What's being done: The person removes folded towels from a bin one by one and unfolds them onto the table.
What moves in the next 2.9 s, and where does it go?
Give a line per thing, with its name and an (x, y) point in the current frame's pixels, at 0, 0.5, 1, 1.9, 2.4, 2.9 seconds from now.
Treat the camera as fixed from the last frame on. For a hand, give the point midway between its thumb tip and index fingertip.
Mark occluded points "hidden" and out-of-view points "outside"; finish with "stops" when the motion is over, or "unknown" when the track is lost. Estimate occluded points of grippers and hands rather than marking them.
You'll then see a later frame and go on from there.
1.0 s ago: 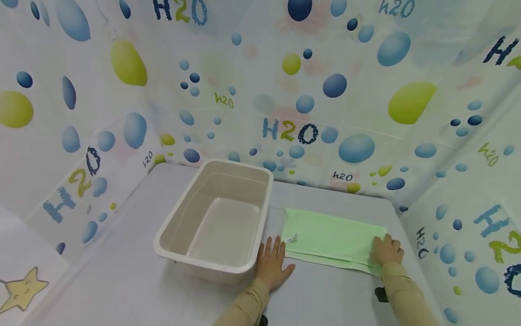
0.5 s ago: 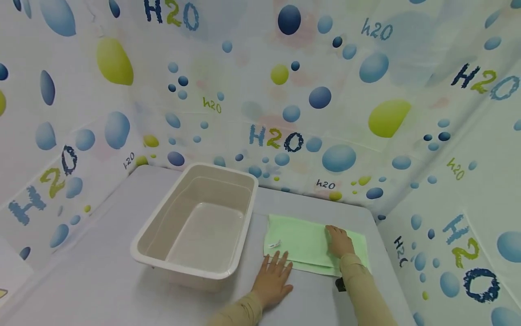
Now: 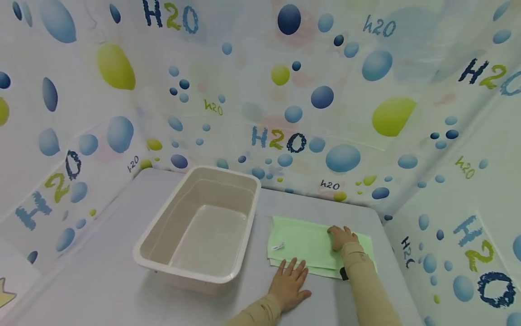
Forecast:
light green folded towel: (320, 247) (319, 251) (320, 263) (311, 268) stops
left hand: (303, 281) (294, 274) (284, 253) (282, 258) (288, 269) (283, 265)
right hand: (324, 238) (329, 247) (327, 269) (315, 269) (319, 254) (318, 257)

